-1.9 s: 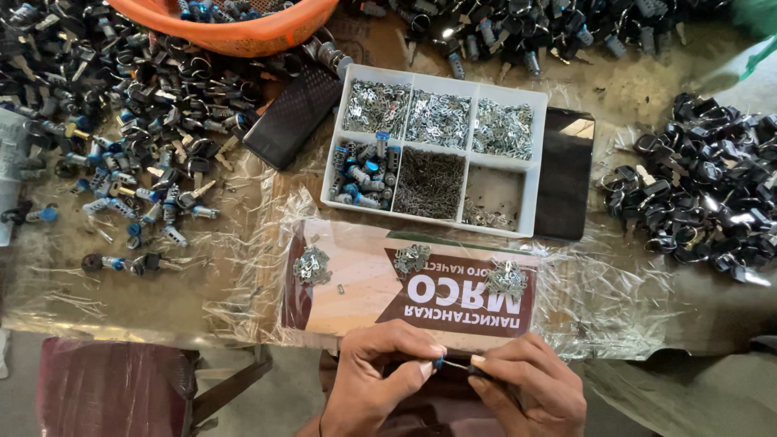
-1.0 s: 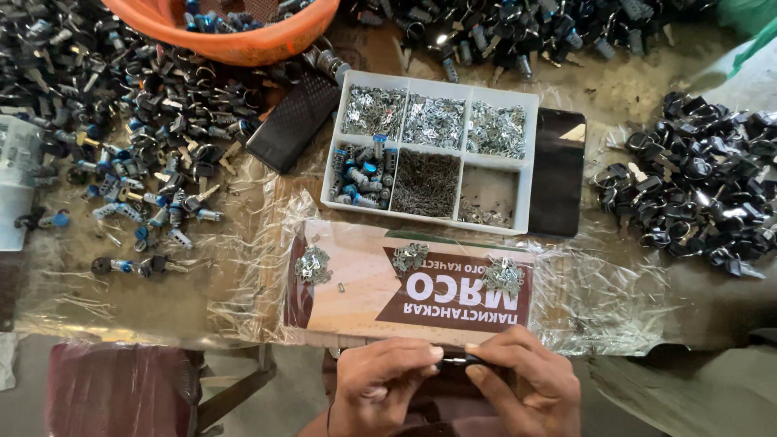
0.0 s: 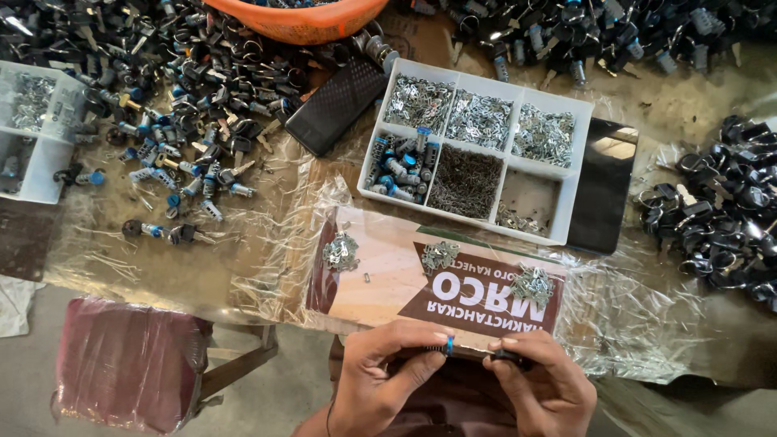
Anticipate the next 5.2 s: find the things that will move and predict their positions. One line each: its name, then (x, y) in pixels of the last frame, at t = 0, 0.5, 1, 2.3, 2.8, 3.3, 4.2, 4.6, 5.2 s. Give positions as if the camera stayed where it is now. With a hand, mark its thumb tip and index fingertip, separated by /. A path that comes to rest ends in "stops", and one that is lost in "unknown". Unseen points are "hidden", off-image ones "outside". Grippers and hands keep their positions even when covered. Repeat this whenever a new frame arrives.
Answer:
grey lock cylinder with blue cap: (439, 346) (445, 348) (448, 345) (455, 360) (466, 355) (458, 348) hidden hidden hidden
key with black plastic head: (499, 354) (491, 371) (475, 378) (490, 367) (495, 360) (478, 353) hidden hidden hidden
left hand: (437, 359)/(442, 342) (448, 359)/(441, 335) (445, 360)/(444, 345) (454, 363)/(450, 350) (468, 369)/(457, 334) (457, 359)/(456, 336) (349, 268)/(299, 222) (362, 258)/(316, 210) (376, 160)/(377, 130)
right hand: (499, 363)/(506, 343) (489, 377)/(510, 363) (471, 382)/(494, 379) (495, 376)/(499, 354) (483, 368)/(493, 348) (481, 354)/(481, 338) (488, 352)/(481, 339) (468, 357)/(463, 345) (462, 309)/(464, 297)

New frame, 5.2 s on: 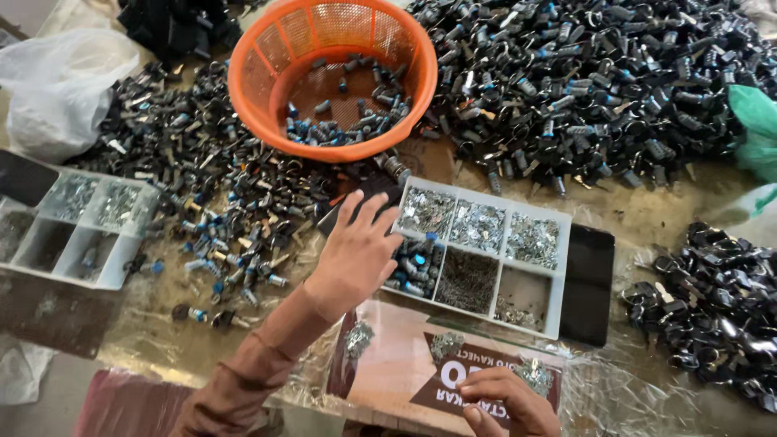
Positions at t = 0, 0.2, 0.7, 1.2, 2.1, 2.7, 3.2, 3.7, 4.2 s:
grey lock cylinder with blue cap: hidden hidden (477, 319) (456, 253) (457, 268) stops
left hand: (393, 266)/(394, 243) (416, 288)/(412, 260) (476, 328)/(473, 284) (461, 274)/(451, 242) (467, 281)/(460, 251) (459, 277)/(451, 243) stops
right hand: (467, 400)/(469, 389) (494, 355)/(510, 340) (486, 334)/(482, 314) (485, 262)/(487, 249) (473, 283)/(476, 277) (482, 260)/(487, 246) (484, 280)/(479, 276) (480, 278)/(475, 283) (475, 273)/(476, 277)

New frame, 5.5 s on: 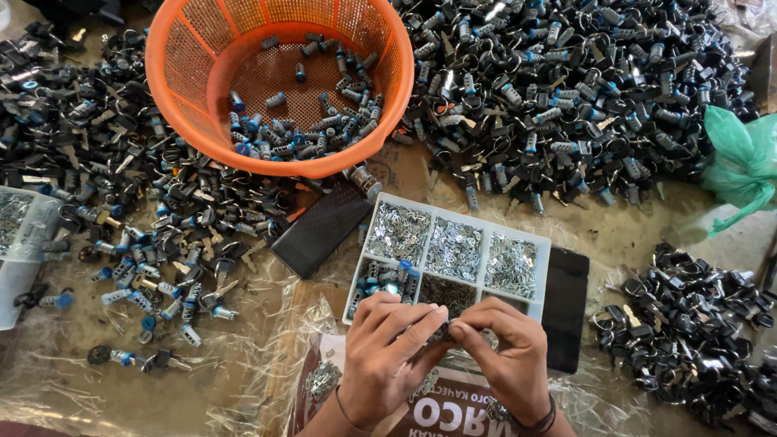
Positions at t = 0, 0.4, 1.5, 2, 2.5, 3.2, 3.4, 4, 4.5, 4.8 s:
grey lock cylinder with blue cap: (444, 330) (447, 332) (441, 325) (441, 332) (446, 324) (443, 335) (442, 336) (443, 336) (447, 338) (449, 350)
left hand: (449, 341)/(441, 311) (450, 346)/(440, 313) (445, 337)/(438, 304) (443, 346)/(439, 312) (444, 340)/(439, 306) (446, 346)/(439, 317) (445, 349)/(440, 316) (449, 347)/(436, 319) (453, 354)/(438, 322) (457, 365)/(445, 334)
right hand: (457, 328)/(458, 326) (461, 327)/(458, 331) (450, 322)/(452, 321) (449, 330)/(454, 324) (462, 308)/(468, 297) (454, 325)/(453, 319) (456, 327)/(453, 321) (455, 330)/(455, 332) (491, 319)/(484, 308) (458, 342)/(458, 324)

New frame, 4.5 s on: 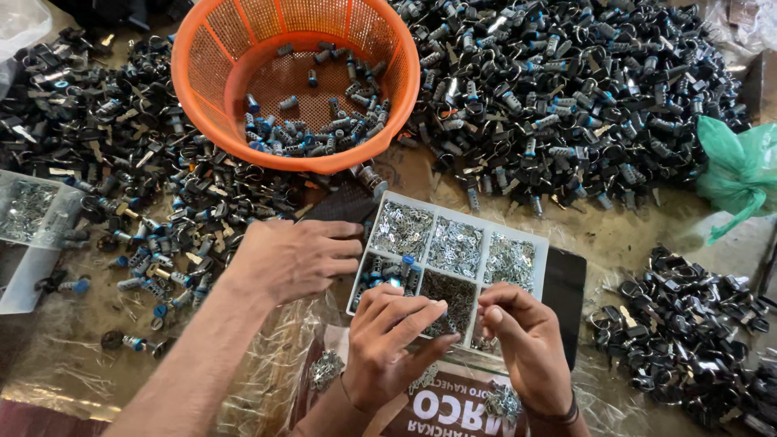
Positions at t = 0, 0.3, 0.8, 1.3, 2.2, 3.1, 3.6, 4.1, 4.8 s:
grey lock cylinder with blue cap: (447, 322) (449, 332) (446, 342) (431, 346) outside outside outside outside outside
pair of black-headed keys on a ring: hidden hidden hidden hidden (703, 376) (626, 401) (589, 413) stops
left hand: (453, 338)/(439, 305) (457, 347)/(445, 315) (454, 360)/(438, 327) (441, 363)/(428, 328) outside outside outside outside outside
right hand: (489, 309)/(483, 299) (458, 331)/(457, 314) (502, 347)/(491, 327) (601, 394)/(615, 379) (710, 381)/(724, 383) (596, 419)/(600, 406) outside outside/(432, 396) outside

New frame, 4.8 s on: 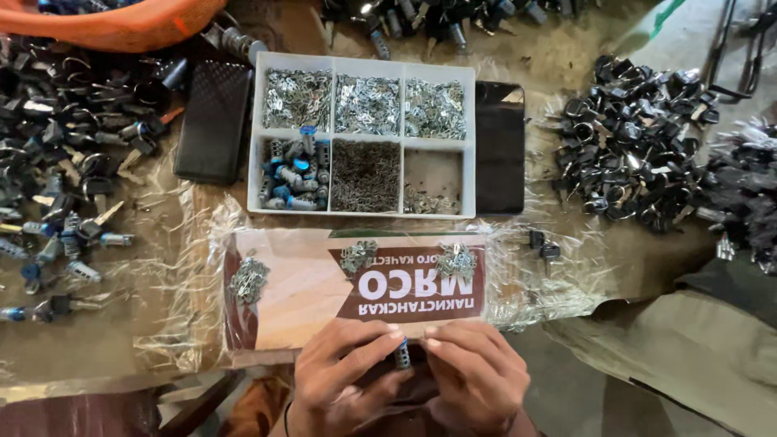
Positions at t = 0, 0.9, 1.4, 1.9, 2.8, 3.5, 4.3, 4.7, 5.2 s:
grey lock cylinder with blue cap: (402, 352) (402, 361) (418, 369) (423, 359) (423, 365) (419, 365) (371, 351) (377, 361) (389, 373)
left hand: (409, 372)/(397, 335) (405, 378)/(391, 344) (420, 392)/(414, 354) (426, 378)/(417, 341) (428, 389)/(414, 349) (421, 381)/(412, 350) (378, 370)/(360, 333) (386, 378)/(369, 342) (391, 390)/(379, 356)
right hand: (426, 345)/(441, 343) (421, 358)/(424, 350) (434, 355)/(430, 338) (434, 340)/(470, 297) (437, 360)/(446, 355) (435, 361)/(433, 345) (392, 352)/(395, 319) (416, 349)/(417, 343) (406, 372)/(417, 368)

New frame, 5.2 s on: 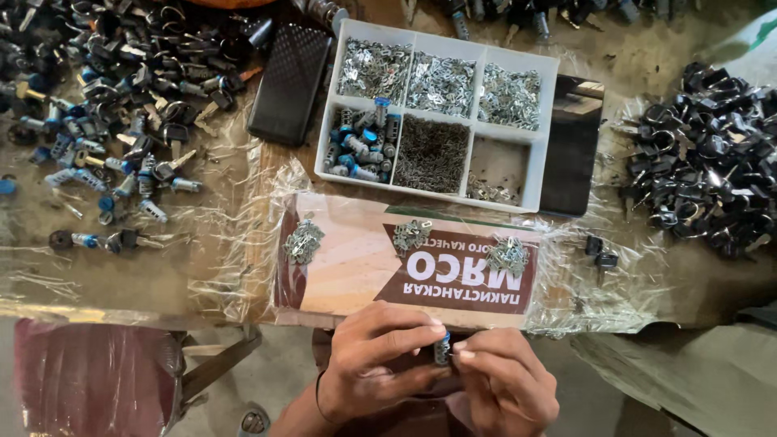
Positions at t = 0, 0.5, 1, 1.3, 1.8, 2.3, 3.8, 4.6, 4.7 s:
grey lock cylinder with blue cap: (442, 348) (448, 348) (448, 351) (402, 359) (246, 323) (290, 319) (415, 339) (411, 346) (395, 334)
left hand: (440, 367)/(436, 330) (446, 368)/(445, 332) (444, 372)/(443, 337) (402, 380)/(390, 338) (265, 340)/(226, 309) (304, 334)/(273, 302) (418, 362)/(409, 320) (416, 364)/(404, 328) (402, 355)/(386, 317)
right hand: (453, 353)/(468, 350) (461, 350)/(465, 346) (465, 357)/(467, 346) (417, 335)/(417, 317) (304, 307)/(316, 259) (321, 309)/(310, 256) (431, 346)/(442, 336) (427, 335)/(428, 317) (416, 309)/(429, 285)

